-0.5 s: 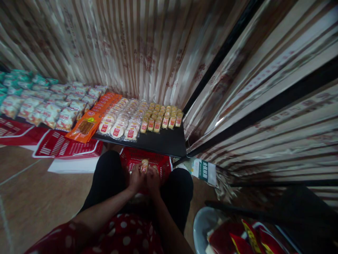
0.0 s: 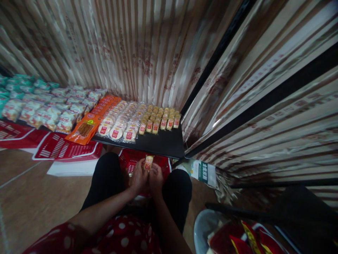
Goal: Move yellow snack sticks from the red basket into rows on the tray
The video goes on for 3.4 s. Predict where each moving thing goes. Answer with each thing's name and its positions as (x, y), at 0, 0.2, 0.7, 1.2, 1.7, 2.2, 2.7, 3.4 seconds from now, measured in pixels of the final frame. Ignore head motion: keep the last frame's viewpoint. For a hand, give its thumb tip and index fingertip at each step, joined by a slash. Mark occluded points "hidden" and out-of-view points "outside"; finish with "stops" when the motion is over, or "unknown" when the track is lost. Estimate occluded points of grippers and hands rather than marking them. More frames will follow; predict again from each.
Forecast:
yellow snack stick packet with red label: (148, 163) (151, 161) (159, 154) (165, 145) (169, 139) (174, 135) (179, 129) (180, 124)
left hand: (145, 170)/(145, 160) (148, 167)/(149, 159) (154, 160)/(156, 153) (159, 152)/(162, 145) (164, 146)/(166, 140) (170, 140)/(171, 136) (177, 135)/(178, 132) (184, 136)/(186, 130)
right hand: (151, 169)/(152, 165) (153, 166)/(154, 162) (158, 159)/(160, 156) (164, 153)/(166, 147) (168, 149)/(170, 143) (170, 144)/(174, 139) unknown

